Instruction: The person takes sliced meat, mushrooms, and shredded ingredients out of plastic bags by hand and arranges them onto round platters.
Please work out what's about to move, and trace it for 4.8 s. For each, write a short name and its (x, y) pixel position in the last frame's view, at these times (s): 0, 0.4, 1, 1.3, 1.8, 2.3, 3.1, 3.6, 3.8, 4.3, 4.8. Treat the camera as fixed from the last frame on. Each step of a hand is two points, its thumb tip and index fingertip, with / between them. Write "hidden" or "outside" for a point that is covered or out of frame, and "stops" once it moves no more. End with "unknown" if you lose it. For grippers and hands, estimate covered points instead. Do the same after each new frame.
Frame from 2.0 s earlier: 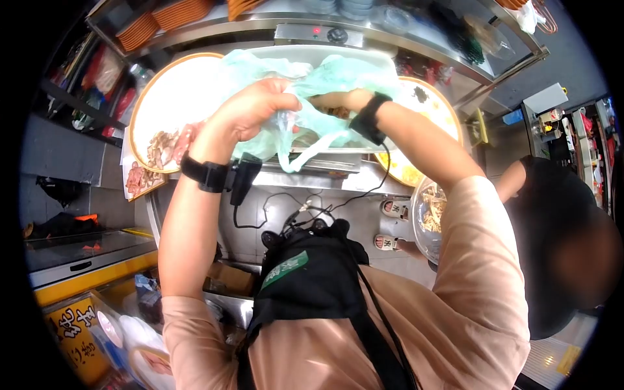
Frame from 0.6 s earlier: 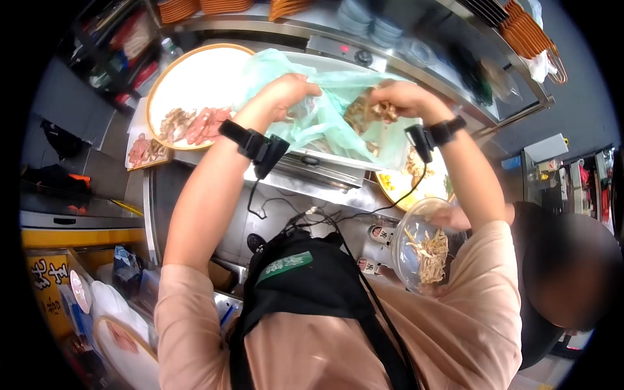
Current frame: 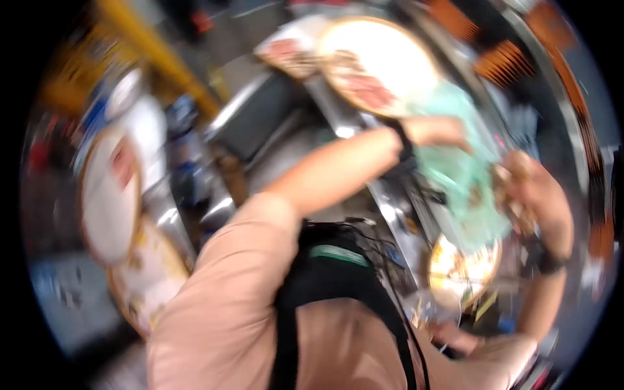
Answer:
handful of sliced mushrooms: (512, 195) (173, 148) (118, 203) (129, 206) stops
small pinch of sliced mushrooms: hidden hidden hidden hidden hidden hidden (476, 201) (492, 215) (413, 240) (111, 196) (122, 203)
left hand: (471, 160)/(463, 146) (424, 183)/(434, 174) (275, 156)/(282, 144) (275, 157)/(279, 141) (312, 138)/(327, 129) (436, 161)/(454, 163) (446, 169)/(458, 170) (439, 162)/(454, 161) (411, 141)/(421, 139) (286, 147)/(292, 143) (259, 153)/(264, 148)
right hand: (512, 190)/(502, 172) (137, 201)/(145, 156) (120, 202)/(116, 200) (116, 201)/(112, 207) (134, 49)/(134, 48) (493, 228)/(487, 221) (473, 199)/(468, 203) (492, 217)/(493, 218) (428, 242)/(408, 231) (110, 190)/(108, 193) (137, 194)/(133, 199)

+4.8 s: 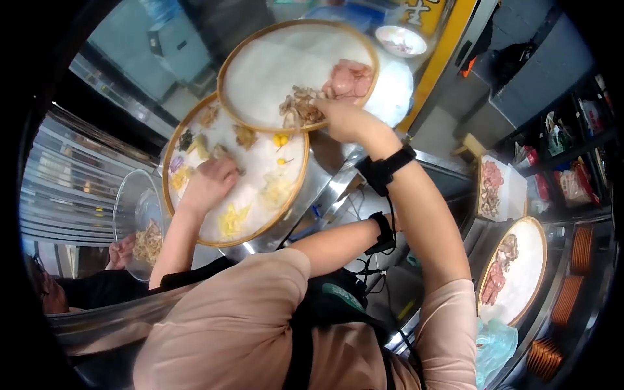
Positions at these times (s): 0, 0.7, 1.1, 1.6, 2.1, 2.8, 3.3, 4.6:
green plastic bag of mushrooms: (495, 351) (495, 351) (495, 351) (495, 351) (495, 351) (495, 351) (495, 351) (466, 383)
left hand: (426, 233)/(430, 234) (485, 259)/(491, 259) (466, 375)/(496, 354) (464, 383)/(475, 377) (505, 258)/(508, 257) (516, 251)/(521, 256) (511, 285)/(515, 288) (504, 337)/(505, 318)
right hand: (332, 121)/(321, 114) (454, 351)/(474, 334) outside outside outside outside outside outside

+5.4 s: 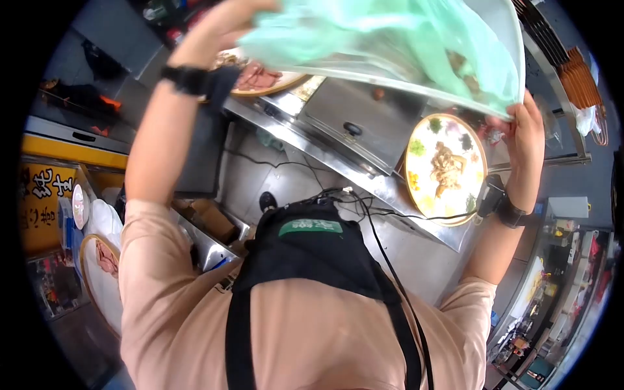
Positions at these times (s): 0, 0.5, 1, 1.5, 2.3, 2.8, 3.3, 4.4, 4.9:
translucent white plastic tub: (395, 39) (164, 127) (192, 166) (224, 170) (227, 122) stops
green plastic bag of mushrooms: (385, 34) (165, 135) (193, 171) (225, 175) (224, 126) stops
translucent white plastic tub: hidden hidden hidden hidden (273, 131) (273, 131) (270, 131) (254, 140) (249, 136)
green plastic bag of yellow strips: hidden hidden hidden hidden (268, 139) (268, 139) (262, 136) (242, 147) (237, 145)
left hand: (284, 3)/outside (109, 175)/(114, 167) (169, 201)/(168, 194) (218, 202)/(217, 199) (229, 131)/(229, 132) (256, 141)/(257, 138) (266, 147)/(263, 144) (245, 155)/(247, 156) (239, 158)/(233, 155)
right hand: (513, 106)/(503, 83) (231, 123)/(229, 105) (251, 150)/(249, 145) (264, 143)/(263, 139) (275, 150)/(276, 145) (280, 137)/(282, 132) (274, 134)/(275, 133) (261, 137)/(263, 128) (259, 115)/(260, 116)

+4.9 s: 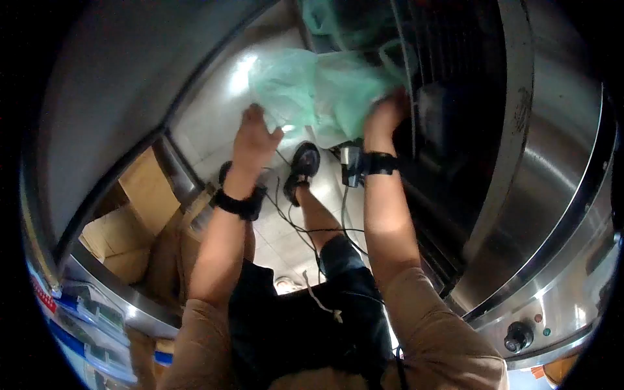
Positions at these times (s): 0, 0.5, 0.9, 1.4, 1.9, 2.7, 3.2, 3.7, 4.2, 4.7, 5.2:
translucent white plastic tub: (331, 96) (331, 96) (331, 96) (331, 96) (331, 96) (331, 96) (331, 96) (331, 96) (354, 106) (299, 133) (281, 204)
green plastic bag of yellow strips: (291, 90) (293, 93) (286, 97) (294, 89) (300, 118) (317, 139) (325, 139) (319, 133) (323, 128) (247, 161) (216, 245)
crumpled green plastic bag: (356, 88) (354, 68) (355, 59) (350, 89) (347, 73) (360, 85) (360, 85) (360, 85) (351, 79) (275, 108) (240, 194)
knotted clear bag of pink meat: hidden hidden hidden hidden hidden hidden hidden hidden hidden (329, 128) (335, 177)
left hand: (271, 125)/(263, 108) (316, 131)/(318, 120) (335, 81)/(316, 75) (307, 109)/(294, 97) (301, 166)/(301, 160) (314, 115)/(323, 103) (295, 119)/(304, 111) (298, 148)/(303, 139) (320, 126)/(321, 115) (240, 182)/(242, 167) (208, 260)/(216, 243)
right hand: (400, 87)/(392, 83) (385, 85)/(378, 74) (351, 91)/(361, 77) (335, 125)/(355, 108) (364, 82)/(368, 74) (355, 149)/(358, 141) (372, 153)/(371, 151) (328, 172)/(325, 165) (322, 182)/(326, 170) (346, 193)/(360, 175) (378, 170)/(398, 154)

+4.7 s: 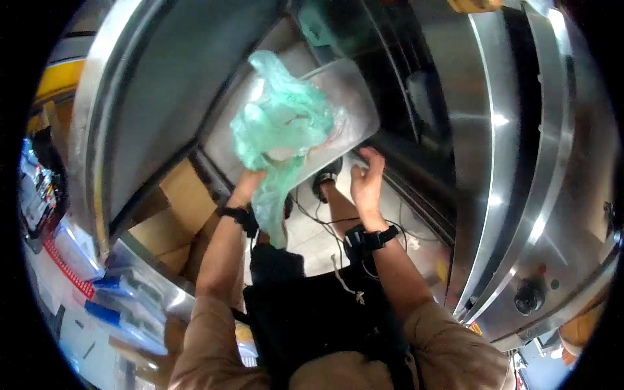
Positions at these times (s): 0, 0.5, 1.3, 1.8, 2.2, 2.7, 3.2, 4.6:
translucent white plastic tub: (312, 127) (302, 183) outside hidden hidden hidden (555, 344) (561, 342)
green plastic bag of yellow strips: (271, 156) (249, 218) outside hidden hidden hidden (568, 351) hidden
crumpled green plastic bag: (288, 107) (265, 166) outside hidden hidden hidden (581, 327) hidden
knotted clear bag of pink meat: (336, 119) (340, 152) (361, 344) outside hidden (554, 378) (544, 351) (545, 373)
left hand: (267, 173)/(268, 162) (243, 235)/(250, 221) (176, 364)/(169, 335) unknown
right hand: (356, 168)/(365, 151) (376, 142)/(393, 127) (423, 354)/(433, 351) unknown

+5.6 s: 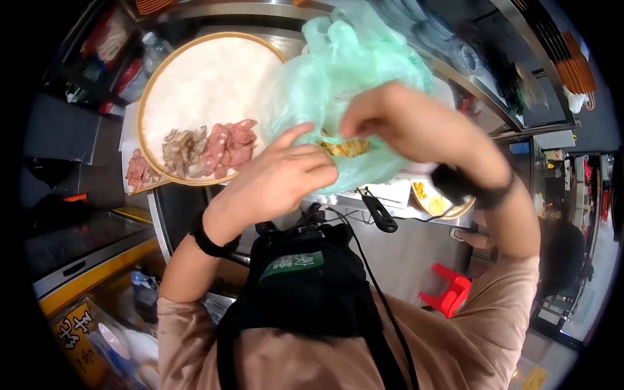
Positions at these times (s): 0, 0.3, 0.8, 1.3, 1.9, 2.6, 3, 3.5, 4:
green plastic bag of yellow strips: (327, 127) (297, 130) (302, 130) (291, 139) (297, 139) (292, 148) (276, 154) (278, 149) (291, 141)
handful of yellow shredded strips: hidden hidden hidden (318, 148) (349, 122) (251, 46) (251, 97) (252, 109) (252, 109)
left hand: (306, 181)/(316, 179) (290, 185)/(299, 181) (293, 190)/(301, 187) (282, 196)/(290, 197) (266, 186)/(273, 184) (295, 198)/(301, 194) (295, 200)/(298, 200) (289, 199)/(294, 197) (285, 195)/(291, 194)
right hand: (371, 135)/(352, 132) (341, 139)/(333, 120) (317, 155)/(313, 134) (308, 153)/(299, 125) (355, 127)/(338, 111) (261, 38)/(237, 34) (249, 101)/(241, 93) (242, 75)/(239, 71) (328, 146)/(315, 128)

